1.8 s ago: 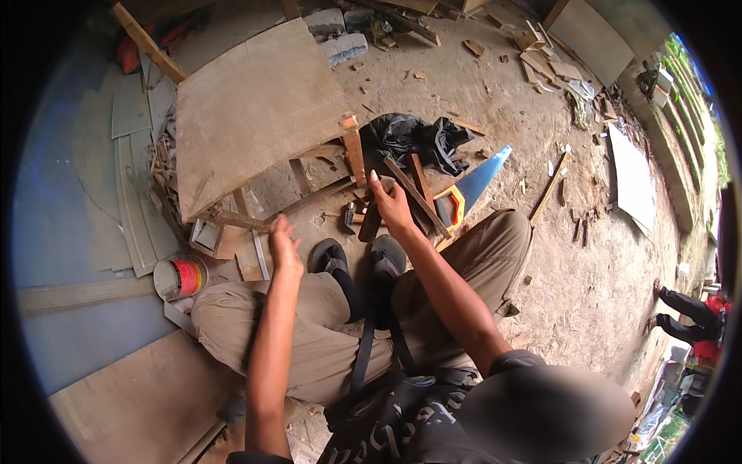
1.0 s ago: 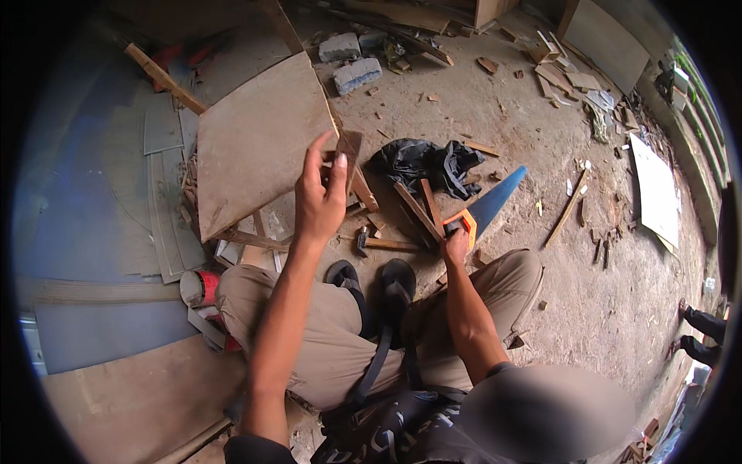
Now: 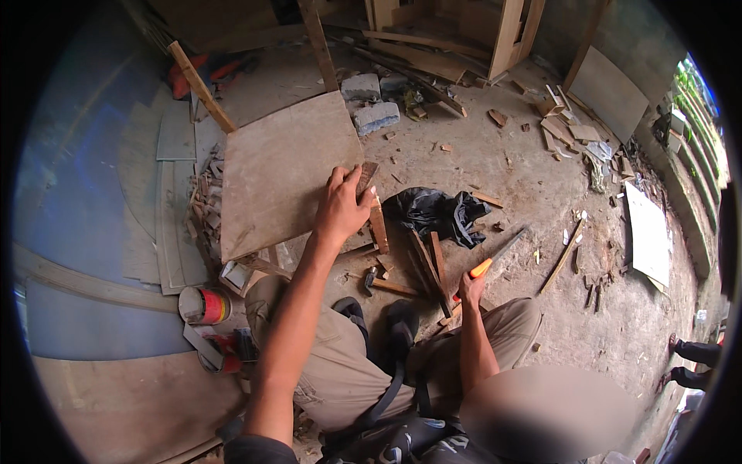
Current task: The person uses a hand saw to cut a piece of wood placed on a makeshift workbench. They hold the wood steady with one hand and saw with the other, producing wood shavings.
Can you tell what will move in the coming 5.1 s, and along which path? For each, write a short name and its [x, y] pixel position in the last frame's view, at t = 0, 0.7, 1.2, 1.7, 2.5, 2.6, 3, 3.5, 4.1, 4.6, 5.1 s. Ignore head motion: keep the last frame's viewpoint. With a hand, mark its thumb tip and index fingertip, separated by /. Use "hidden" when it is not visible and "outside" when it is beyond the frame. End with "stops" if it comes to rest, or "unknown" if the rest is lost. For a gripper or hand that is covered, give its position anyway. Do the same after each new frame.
hand saw with orange handle: [494, 256] [396, 231] [391, 231] [388, 224] [385, 219] [395, 242] [401, 244] [405, 239] [377, 202] [379, 211] [397, 245]
left hand: [369, 189]/[359, 168] [358, 186]/[352, 172] [359, 188]/[355, 174] [360, 189]/[358, 175] [361, 193]/[352, 183] [360, 194]/[351, 184] [362, 193]/[353, 182] [368, 194]/[360, 181] [362, 193]/[352, 182] stops
right hand: [467, 273]/[469, 278] [407, 286]/[414, 294] [400, 287]/[412, 296] [401, 284]/[414, 292] [400, 277]/[408, 284] [408, 299]/[416, 305] [422, 305]/[425, 311] [427, 305]/[425, 302] [398, 259]/[401, 267] [400, 266]/[402, 272] [408, 295]/[409, 296]

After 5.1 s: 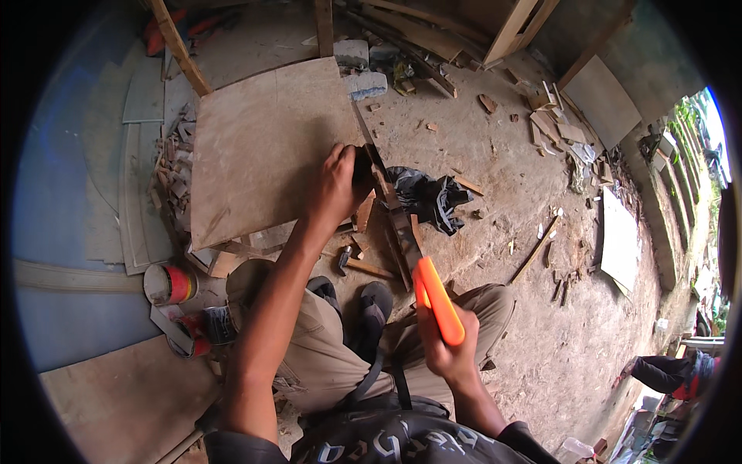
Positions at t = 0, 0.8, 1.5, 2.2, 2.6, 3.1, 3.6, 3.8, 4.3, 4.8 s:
hand saw with orange handle: [412, 246] [407, 233] [393, 170] [414, 242] [413, 240] [413, 237] [404, 222] [391, 158] [397, 170] [388, 189]
right hand: [415, 298]/[414, 298] [423, 293]/[420, 296] [403, 231]/[406, 244] [426, 306]/[421, 302] [422, 298]/[419, 300] [420, 290]/[420, 302] [409, 275]/[410, 287] [403, 203]/[405, 222] [398, 231]/[402, 242] [403, 249]/[403, 257]

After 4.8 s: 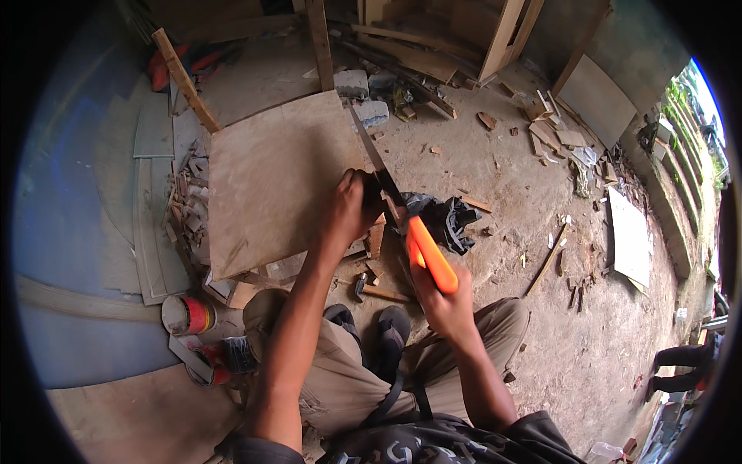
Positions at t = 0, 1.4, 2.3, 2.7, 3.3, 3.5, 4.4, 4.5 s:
hand saw with orange handle: [403, 215] [400, 238] [406, 239] [409, 265] [404, 230] [411, 278] [408, 223] [408, 237]
short dark wood piece: [371, 190] [377, 199] [379, 208] [381, 208] [385, 206] stops
left hand: [379, 196]/[373, 183] [366, 188]/[341, 166] [370, 197]/[343, 177] [374, 199]/[345, 179] [377, 197]/[346, 178] [372, 196]/[342, 177] [378, 195]/[349, 176] [377, 193]/[347, 175]
right hand: [421, 270]/[421, 278] [400, 298]/[405, 289] [413, 300]/[414, 309] [415, 322]/[418, 335] [407, 295]/[408, 299] [413, 331]/[412, 334] [413, 285]/[416, 294] [413, 297]/[415, 305]

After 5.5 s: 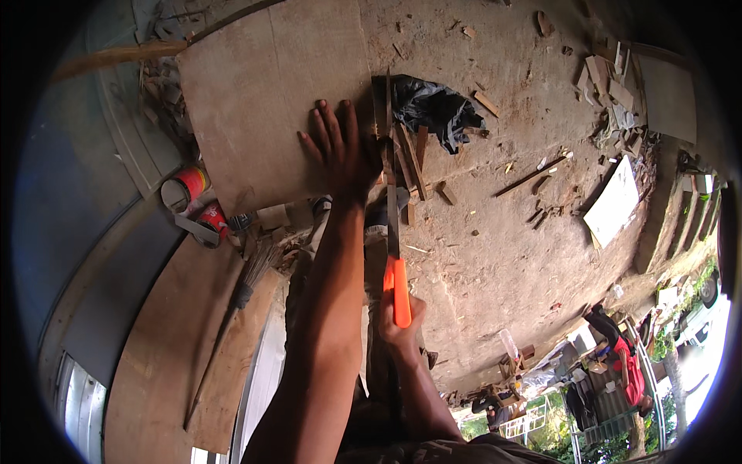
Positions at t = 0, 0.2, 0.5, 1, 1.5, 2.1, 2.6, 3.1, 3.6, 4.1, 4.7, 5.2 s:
hand saw with orange handle: [393, 232] [391, 200] [391, 188] [392, 169] [394, 219] [396, 137] [397, 174] [392, 232] [399, 146] [398, 82] [404, 153] [396, 256]
short dark wood piece: [380, 146] [382, 149] [380, 137] [386, 113] [383, 119] stops
left hand: [377, 137]/[345, 106] [377, 137]/[347, 104] [375, 125]/[345, 98] [381, 98]/[330, 68] [362, 103]/[331, 75] [384, 111]/[331, 76] [381, 108]/[331, 76] unknown
right hand: [384, 291]/[385, 293] [380, 261]/[382, 263] [380, 251]/[380, 248] [373, 219]/[379, 224] [380, 289]/[388, 294] [384, 198]/[383, 206] [388, 240]/[393, 248] [381, 302]/[384, 307] [390, 210]/[392, 222] [394, 136]/[399, 156] [399, 221]/[397, 234] [385, 325]/[388, 325]

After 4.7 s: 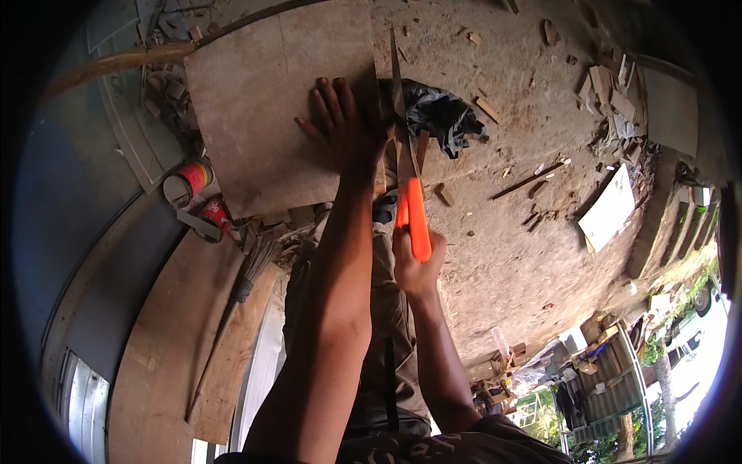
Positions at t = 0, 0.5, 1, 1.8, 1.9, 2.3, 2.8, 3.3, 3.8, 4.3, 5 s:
hand saw with orange handle: [407, 165] [395, 259] [397, 195] [409, 144] [400, 155] [393, 200] [387, 208] [387, 223] [399, 169] [397, 200] [412, 149]
left hand: [387, 112]/[340, 80] [383, 113]/[338, 83] [391, 111]/[341, 78] [390, 112]/[341, 76] [391, 119]/[340, 80] [380, 113]/[334, 80] [380, 111]/[337, 79] [362, 110]/[330, 78] [384, 118]/[338, 79] [392, 115]/[337, 78] [403, 113]/[346, 78]
right hand: [400, 230]/[397, 241] [384, 323]/[387, 323] [386, 256]/[388, 260] [392, 199]/[395, 204] [384, 205]/[386, 208] [385, 254]/[387, 254] [374, 266]/[377, 264] [371, 288]/[379, 282] [383, 252]/[389, 248] [385, 271]/[387, 266] [400, 221]/[396, 226]

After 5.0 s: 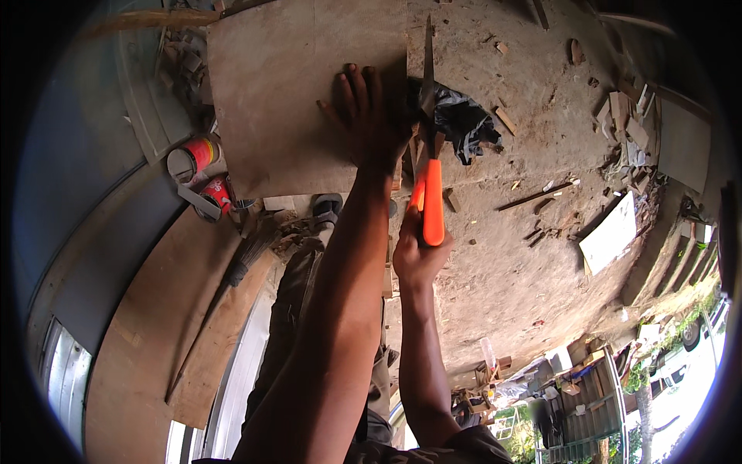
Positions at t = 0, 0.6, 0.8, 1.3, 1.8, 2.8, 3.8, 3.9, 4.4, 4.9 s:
hand saw with orange handle: [429, 148] [425, 100] [416, 218] [426, 125] [424, 117] [411, 265] [403, 240] [401, 257] [406, 214] [418, 132]
left hand: [422, 112]/[368, 70] [411, 104]/[367, 68] [419, 110]/[362, 70] [420, 112]/[364, 70] [414, 108]/[361, 69] [412, 107]/[363, 73] [411, 114]/[359, 70] [412, 114]/[359, 70] [406, 113]/[359, 73] [404, 119]/[370, 73]
right hand: [410, 221]/[405, 226] [412, 174]/[409, 171] [399, 285]/[397, 286] [407, 205]/[405, 202] [410, 185]/[409, 198] [395, 329]/[395, 324] [378, 311]/[381, 307] [375, 333]/[377, 324] [384, 280]/[391, 296] [397, 201]/[399, 205]

